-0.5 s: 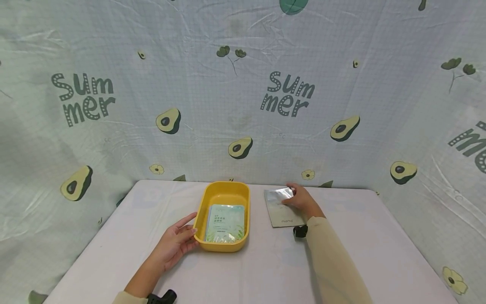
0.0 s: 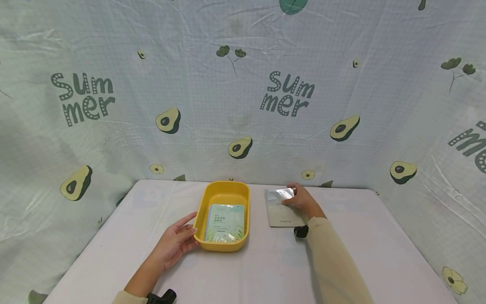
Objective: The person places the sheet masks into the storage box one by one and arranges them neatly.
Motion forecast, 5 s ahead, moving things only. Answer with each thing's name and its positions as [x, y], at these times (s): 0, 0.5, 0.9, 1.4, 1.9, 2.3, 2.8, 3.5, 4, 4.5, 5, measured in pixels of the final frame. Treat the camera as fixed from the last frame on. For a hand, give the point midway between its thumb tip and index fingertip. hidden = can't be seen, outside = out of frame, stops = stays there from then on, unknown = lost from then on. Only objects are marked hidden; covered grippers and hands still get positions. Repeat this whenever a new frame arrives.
silver and cream sheet mask packet: [283, 208] [284, 208] [283, 209] [281, 211] [282, 212] [282, 213] [281, 217] [278, 222] [277, 225] [276, 226] [270, 223]
right hand: [282, 195] [282, 195] [282, 195] [281, 197] [283, 197] [285, 199] [284, 202] [283, 206] [281, 208] [280, 208] [275, 205]

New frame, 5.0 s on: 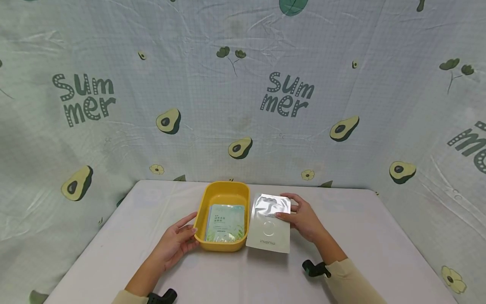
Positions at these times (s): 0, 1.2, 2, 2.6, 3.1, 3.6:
silver and cream sheet mask packet: [270, 223] [246, 217] [232, 216] [228, 216] stops
right hand: [275, 205] [252, 199] [239, 196] [236, 197] stops

